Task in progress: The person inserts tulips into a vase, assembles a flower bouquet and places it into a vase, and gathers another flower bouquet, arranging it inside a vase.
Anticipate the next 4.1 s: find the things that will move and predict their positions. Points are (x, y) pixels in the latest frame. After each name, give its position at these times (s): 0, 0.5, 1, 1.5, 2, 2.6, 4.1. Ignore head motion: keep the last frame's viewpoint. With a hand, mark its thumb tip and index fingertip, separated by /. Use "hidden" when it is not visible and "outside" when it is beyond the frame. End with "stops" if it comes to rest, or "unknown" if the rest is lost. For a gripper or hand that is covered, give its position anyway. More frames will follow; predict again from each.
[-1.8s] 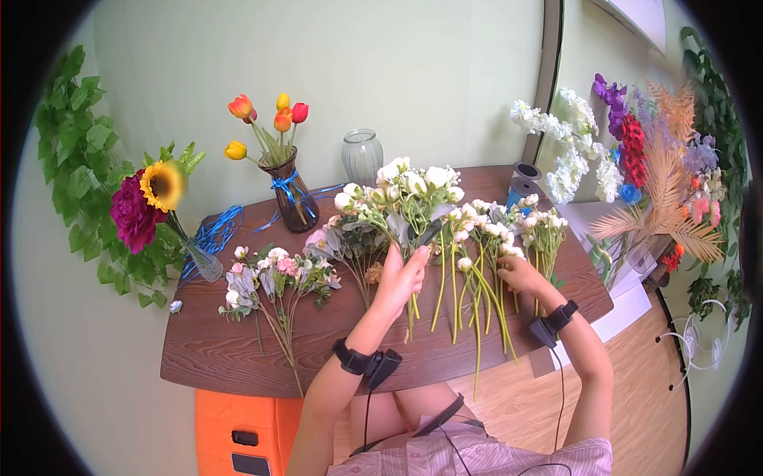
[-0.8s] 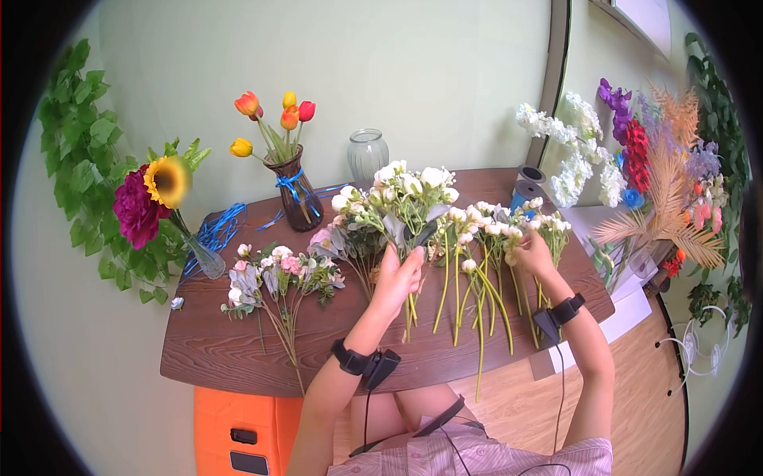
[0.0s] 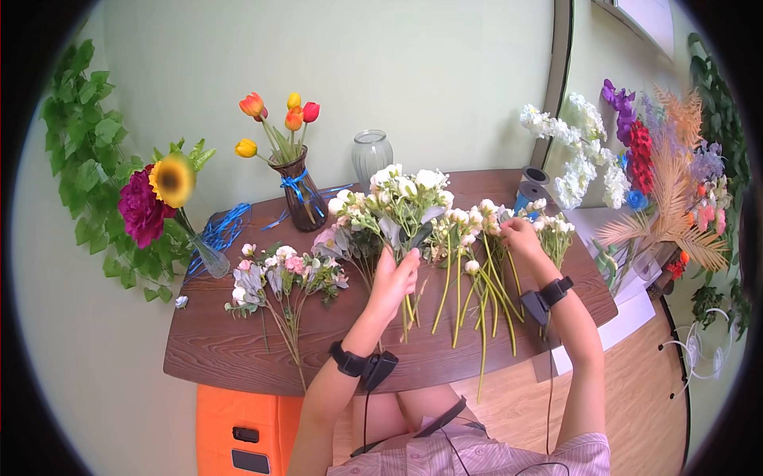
white and pink peony bouquet: (395, 206) (407, 206) (405, 205) (406, 205) (409, 206) (414, 205) (486, 180)
small white bud sprig: (507, 228) (520, 238) (523, 232) (527, 232) (531, 230) hidden hidden
leafy white flower sprig: hidden hidden hidden hidden (506, 236) (507, 190) (536, 185)
left hand: (417, 253)/(412, 250) (428, 253)/(422, 251) (426, 254)/(421, 253) (428, 255)/(422, 253) (429, 256)/(424, 254) (435, 256)/(429, 255) (501, 260)/(507, 246)
right hand: (502, 229)/(502, 228) (507, 264)/(515, 265) (513, 251)/(514, 254) (519, 258)/(521, 257) (501, 268)/(504, 270) (526, 234)/(534, 228) (500, 268)/(494, 256)

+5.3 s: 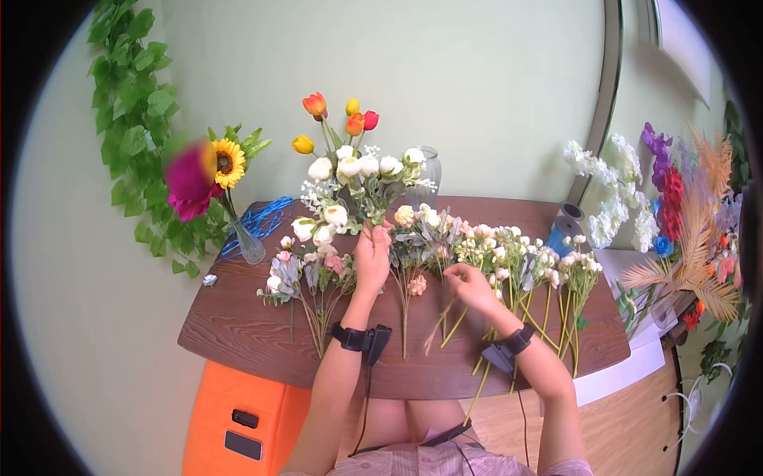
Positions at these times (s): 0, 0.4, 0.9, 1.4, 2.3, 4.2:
white and pink peony bouquet: (360, 190) (364, 174) (367, 179) (376, 189) (449, 228) (423, 212)
pale pink peony stem: hidden (479, 245) (484, 247) (496, 198) (488, 244) hidden
left hand: (377, 227)/(387, 228) (383, 212)/(393, 211) (388, 214)/(399, 217) (398, 220)/(407, 208) (439, 256)/(437, 239) (420, 247)/(417, 234)
right hand: (451, 278)/(447, 276) (457, 271)/(454, 275) (476, 272)/(483, 286) (486, 243)/(484, 252) (456, 254)/(457, 236) (504, 245)/(494, 228)

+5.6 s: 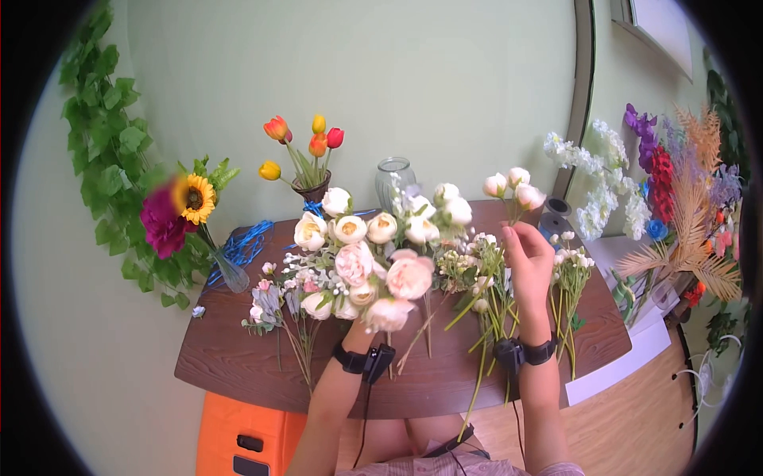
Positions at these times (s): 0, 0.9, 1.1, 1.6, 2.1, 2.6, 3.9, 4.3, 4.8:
white and pink peony bouquet: (376, 252) (417, 271) (416, 266) (423, 254) (442, 244) (449, 237) (460, 246) (469, 247) (461, 234)
cream three-bloom stem: (514, 193) (488, 232) (484, 244) hidden hidden hidden hidden hidden hidden
left hand: (399, 286)/(393, 270) (411, 307)/(406, 284) (407, 309)/(401, 285) (403, 288)/(399, 272) (407, 261)/(404, 274) (407, 253)/(403, 260) (421, 276)/(426, 270) (434, 279)/(437, 282) (424, 272)/(429, 273)
right hand: (504, 231)/(503, 232) (458, 253)/(463, 220) (458, 259)/(457, 229) (446, 271)/(451, 245) (447, 269)/(448, 247) (433, 260)/(430, 239) (435, 279)/(428, 261) (450, 295)/(449, 266) (449, 290)/(445, 256)

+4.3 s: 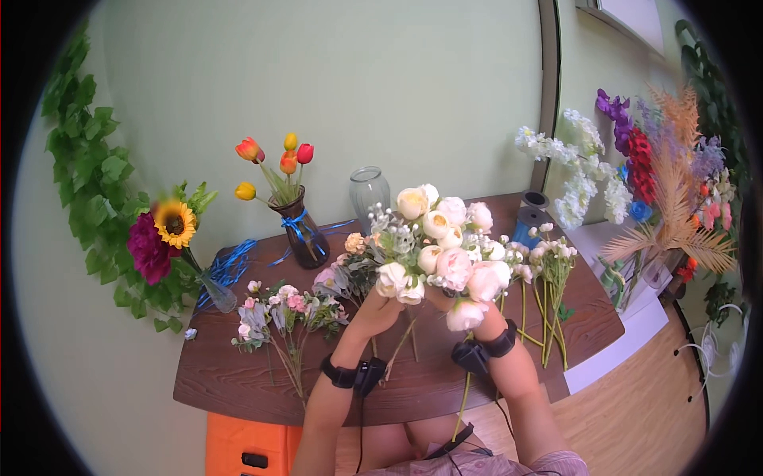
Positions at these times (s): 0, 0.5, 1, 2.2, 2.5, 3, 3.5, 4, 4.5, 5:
white and pink peony bouquet: (439, 250) (430, 237) (397, 222) (357, 230) (360, 230) (371, 244) (395, 258) (405, 251) (418, 251) (415, 255)
long-stemmed single pale peony: hidden hidden (463, 307) (560, 293) (560, 294) (515, 262) (497, 267) (485, 297) (498, 264) (491, 267)
left hand: (407, 284)/(411, 287) (396, 278)/(402, 279) (380, 266)/(387, 274) (367, 271)/(382, 280) (376, 270)/(381, 284) (397, 286)/(396, 276) (382, 295)/(386, 287) (377, 284)/(392, 270) (375, 286)/(393, 270) (371, 302)/(387, 285)
right hand: (423, 299)/(421, 270) (421, 293)/(414, 261) (463, 323)/(474, 321) (511, 273)/(504, 252) (499, 277)/(491, 271) (460, 257)/(455, 251) (447, 280)/(448, 260) (445, 289)/(435, 267) (443, 279)/(442, 259) (445, 279)/(441, 258)

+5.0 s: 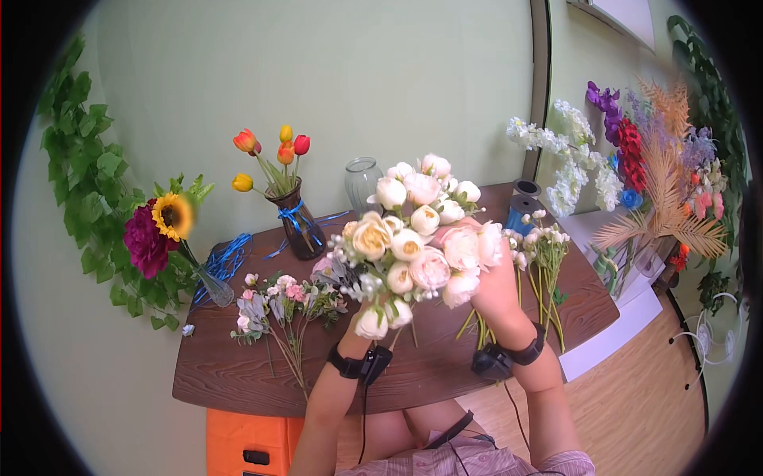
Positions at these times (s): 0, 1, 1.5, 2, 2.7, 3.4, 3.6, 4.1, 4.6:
white and pink peony bouquet: (412, 240) (410, 246) (360, 225) (348, 221) (344, 219) (399, 231) (406, 235) (420, 251) (429, 255)
long-stemmed single pale peony: (490, 244) (465, 223) (408, 178) (390, 173) (389, 173) hidden hidden hidden hidden
leafy white flower sprig: hidden hidden (494, 251) (495, 254) (517, 204) (474, 234) hidden hidden hidden
left hand: (370, 288)/(386, 271) (380, 308)/(379, 292) (373, 255)/(386, 261) (363, 252)/(376, 256) (369, 250)/(376, 264) unknown
right hand: (446, 256)/(442, 236) (483, 242)/(466, 214) (507, 222)/(489, 218) (480, 293)/(495, 300) (501, 260)/(499, 268) (424, 282)/(421, 266) (412, 295)/(415, 276) (427, 316)/(426, 289) unknown

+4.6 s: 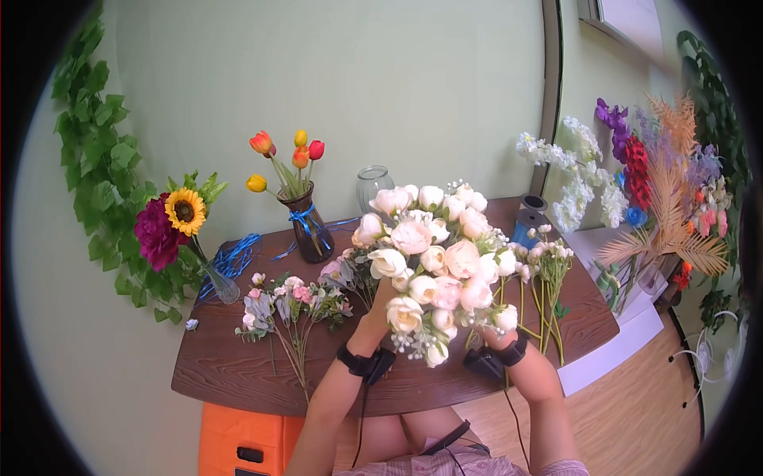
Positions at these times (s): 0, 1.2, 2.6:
white and pink peony bouquet: (435, 264) (430, 279) (351, 236)
left hand: (420, 245)/(412, 252) (383, 284)/(377, 292) (372, 261)/(369, 272)

